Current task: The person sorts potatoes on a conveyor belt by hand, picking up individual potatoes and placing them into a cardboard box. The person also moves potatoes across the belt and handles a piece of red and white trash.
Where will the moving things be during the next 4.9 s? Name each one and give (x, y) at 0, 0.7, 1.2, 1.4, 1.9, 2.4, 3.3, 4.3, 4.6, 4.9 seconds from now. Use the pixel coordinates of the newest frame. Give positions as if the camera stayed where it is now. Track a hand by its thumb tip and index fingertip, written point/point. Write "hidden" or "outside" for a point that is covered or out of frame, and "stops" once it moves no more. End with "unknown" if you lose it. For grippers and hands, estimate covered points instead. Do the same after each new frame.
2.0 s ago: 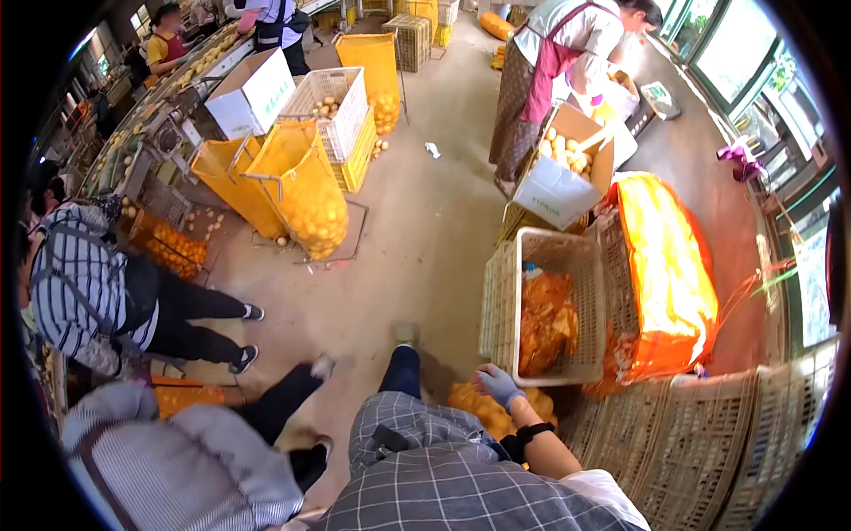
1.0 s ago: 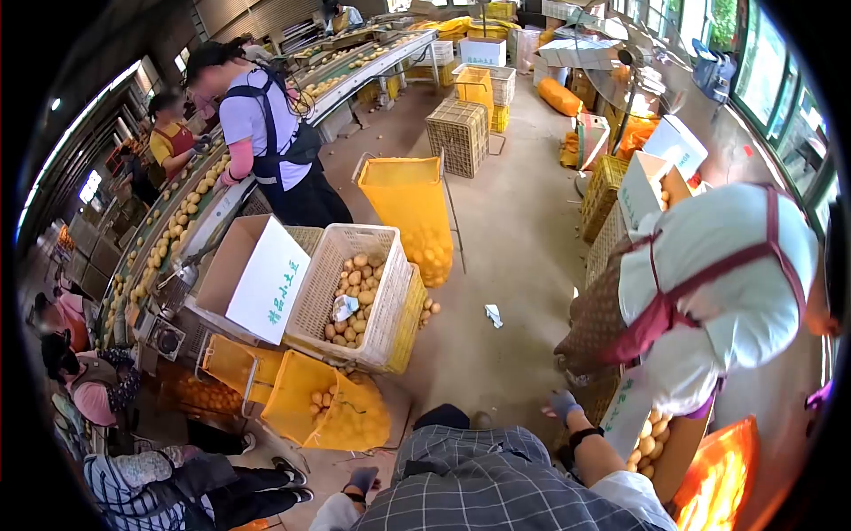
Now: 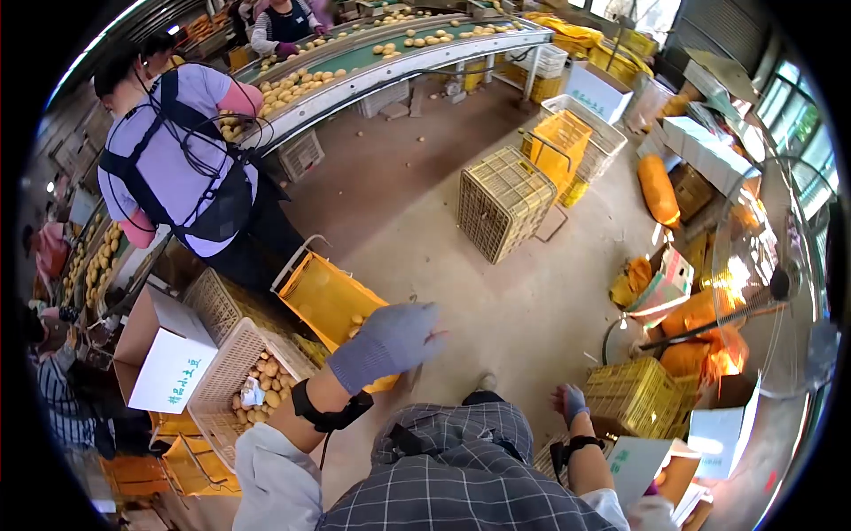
left hand: (448, 338)/(435, 323) (544, 57)/(529, 51) (400, 100)/(389, 102) (357, 111)/(349, 112) (399, 64)/(388, 57) (461, 45)/(448, 41) (511, 40)/(500, 33) outside stops
right hand: (559, 385)/(555, 387) (577, 260)/(575, 262) (557, 179)/(557, 182) (513, 119)/(512, 122) (477, 86)/(479, 89) (504, 54)/(504, 57) (516, 37)/(512, 33) (529, 32)/(527, 28) stops

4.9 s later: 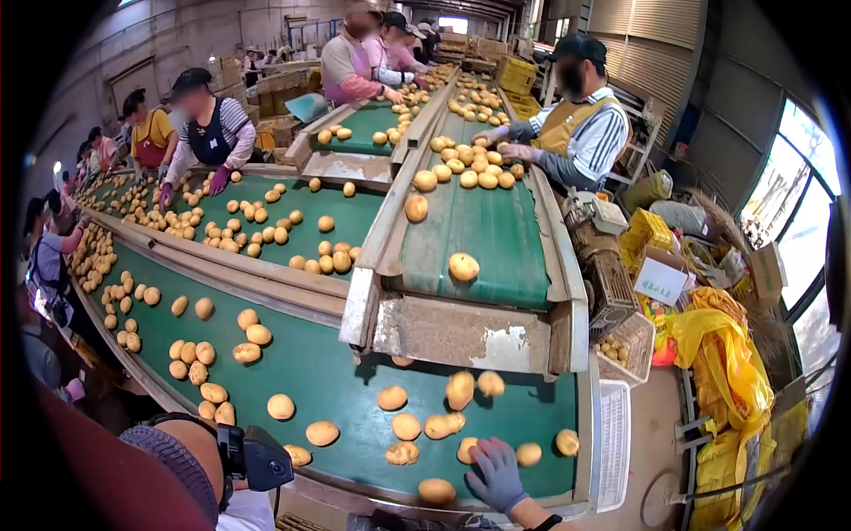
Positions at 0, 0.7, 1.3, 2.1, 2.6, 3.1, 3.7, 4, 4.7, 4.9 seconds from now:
oval tan potato: hidden hidden (419, 229) (471, 445) (535, 440) (503, 472) (519, 464) (543, 451) (558, 457) (549, 478)
round pale yellow potato: hidden hidden hidden hidden (445, 267) (498, 433) (522, 436) (554, 423) (574, 432) (563, 451)
left hand: (373, 425)/(443, 359) (398, 475)/(379, 422) (417, 244)/(417, 226) (461, 462)/(465, 427) (460, 298)/(451, 262) (499, 442)/(505, 409) (472, 311)/(459, 277) (497, 386)/(495, 357) (517, 456)/(528, 430) (529, 467)/(545, 436)
right hand: (469, 475)/(475, 450) (451, 470)/(457, 442) (505, 466)/(515, 447) (467, 443)/(464, 424) (539, 435)/(540, 424) (510, 455)/(498, 441) (530, 449)/(530, 420) (557, 435)/(564, 410) (551, 451)/(565, 431) (544, 479)/(559, 454)

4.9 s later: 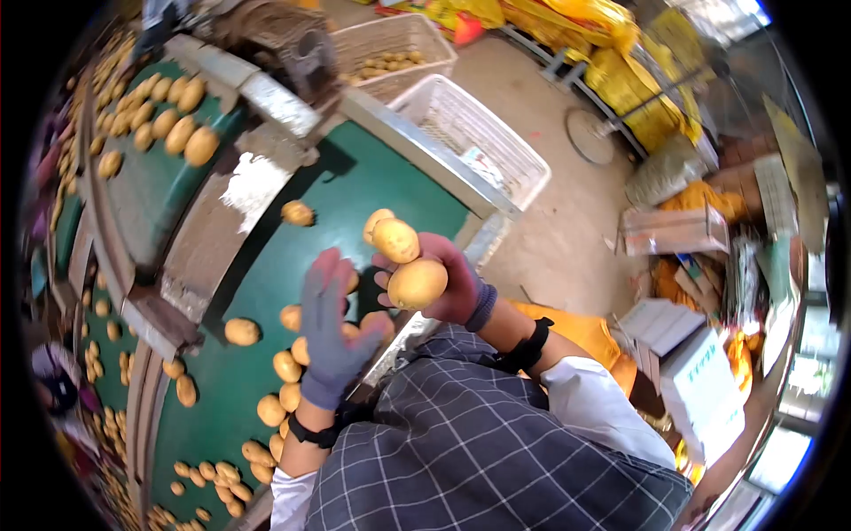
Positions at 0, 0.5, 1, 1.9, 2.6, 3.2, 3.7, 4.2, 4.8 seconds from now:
oval tan potato: (418, 284) (627, 374) hidden hidden hidden hidden hidden hidden hidden
round pale yellow potato: (395, 240) (648, 353) (622, 317) hidden hidden hidden hidden hidden hidden
left hand: (375, 306)/(344, 262) (329, 306)/(323, 281) (356, 355)/(328, 320) (303, 335)/(269, 316) (308, 366)/(276, 369) (271, 355)/(246, 353) (325, 344)/(280, 334) (350, 357)/(296, 346) (266, 352)/(242, 348)
right hand: (413, 291)/(394, 249) (649, 367)/(644, 349) (619, 330)/(637, 308) (615, 333)/(603, 335) (383, 304)/(360, 273) (399, 274)/(384, 244) stops

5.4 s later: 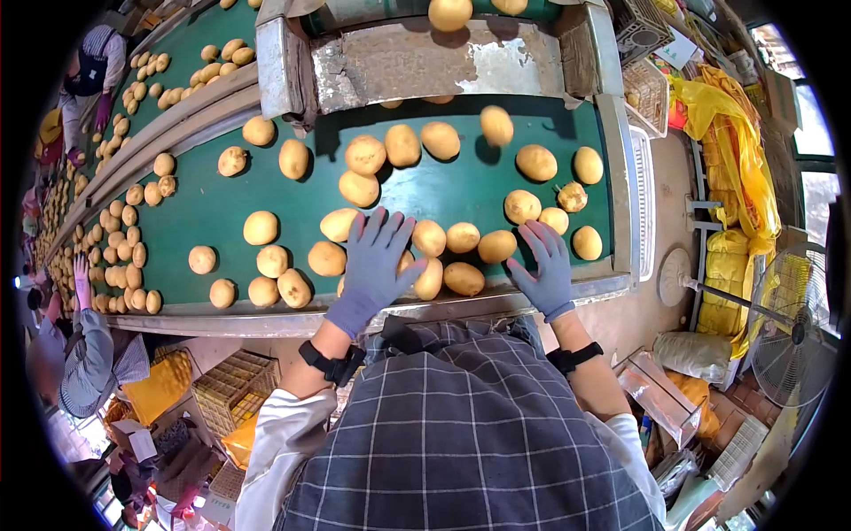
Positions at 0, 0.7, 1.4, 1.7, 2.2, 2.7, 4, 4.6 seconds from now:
left hand: (419, 255)/(412, 218) (429, 222)/(418, 173) (416, 233)/(384, 169) (420, 251)/(399, 190) (375, 194)/(351, 162) (396, 270)/(394, 226) (299, 224)/(299, 206) (289, 202)/(310, 180)
right hand: (511, 262)/(523, 228) (522, 254)/(532, 226) (461, 249)/(453, 206) (485, 278)/(481, 239) (474, 247)/(476, 206) (478, 263)/(473, 231) (357, 237)/(335, 214) (479, 196)/(473, 179)

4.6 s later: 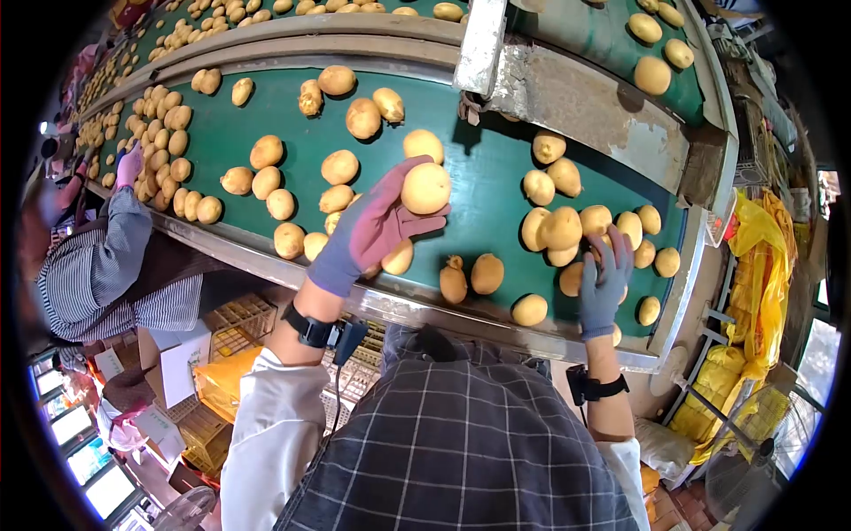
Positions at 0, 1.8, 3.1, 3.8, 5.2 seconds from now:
round yellow potato: (425, 189) (447, 289) (354, 254) (361, 265) (504, 297)
left hand: (401, 179)/(429, 163) (404, 256)/(443, 258) (322, 237)/(359, 221) (326, 254)/(359, 235) (500, 264)/(517, 240)
right hand: (589, 258)/(589, 238) (445, 285)/(442, 267) (444, 198)/(437, 176) (393, 211)/(372, 197) (612, 238)/(574, 231)

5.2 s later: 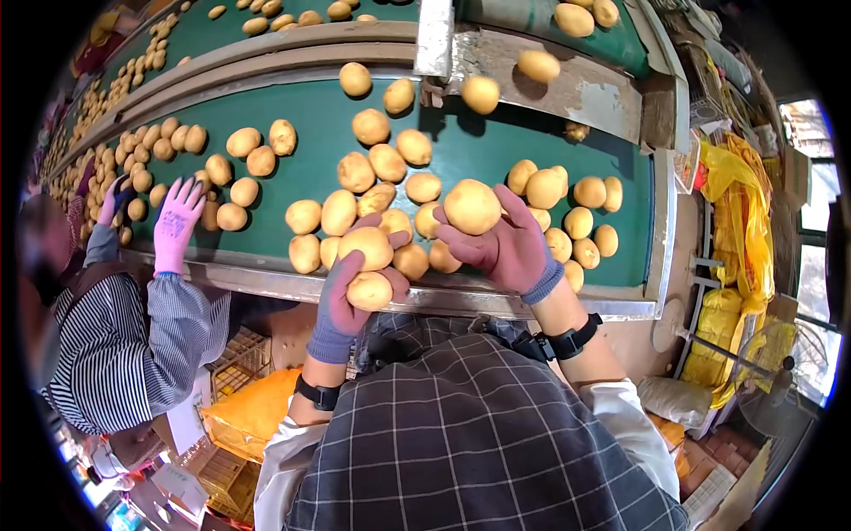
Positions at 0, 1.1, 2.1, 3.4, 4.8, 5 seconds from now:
round yellow potato: (370, 291) (411, 282) (438, 270) (461, 214) (479, 332) (469, 395)
yellow potato: (366, 248) (410, 248) (427, 240) (471, 187) hidden hidden
large round potato: (472, 207) (446, 249) (462, 243) (539, 195) (510, 234) (502, 245)
tan potato: hidden hidden (511, 215) (562, 223) hidden hidden
left hand: (349, 252)/(380, 220) (387, 251)/(429, 231) (397, 237)/(439, 211) (445, 169)/(483, 169) (455, 316)/(478, 314) (449, 397)/(457, 380)
right hand: (502, 188)/(447, 192) (446, 226)/(428, 209) (503, 223)/(504, 203) (543, 219)/(524, 192) (515, 212)/(489, 237) (508, 223)/(483, 244)

